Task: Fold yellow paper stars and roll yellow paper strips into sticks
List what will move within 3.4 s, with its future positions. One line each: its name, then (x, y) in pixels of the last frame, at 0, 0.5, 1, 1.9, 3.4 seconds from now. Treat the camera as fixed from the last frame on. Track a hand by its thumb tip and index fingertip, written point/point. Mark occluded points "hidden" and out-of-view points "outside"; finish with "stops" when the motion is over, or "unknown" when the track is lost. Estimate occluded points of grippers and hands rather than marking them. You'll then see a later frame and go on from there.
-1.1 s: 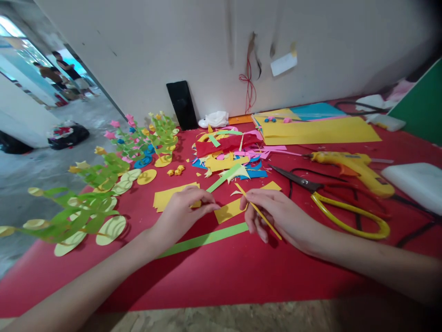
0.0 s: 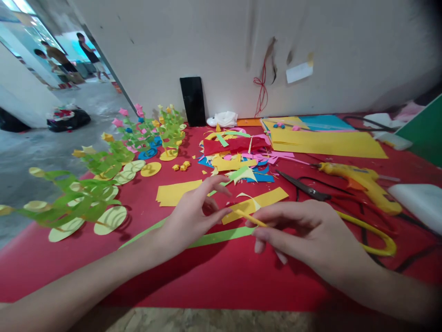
rolled yellow paper stick: (251, 219) (243, 232) (243, 230) (248, 232) (243, 260)
left hand: (229, 208)/(233, 186) (243, 238)/(254, 235) (243, 237)/(254, 232) (236, 216)/(243, 221) (227, 205)/(237, 221)
right hand: (250, 233)/(245, 233) (247, 249)/(250, 261) (243, 252)/(252, 261) (243, 234)/(241, 242) (233, 265)/(240, 266)

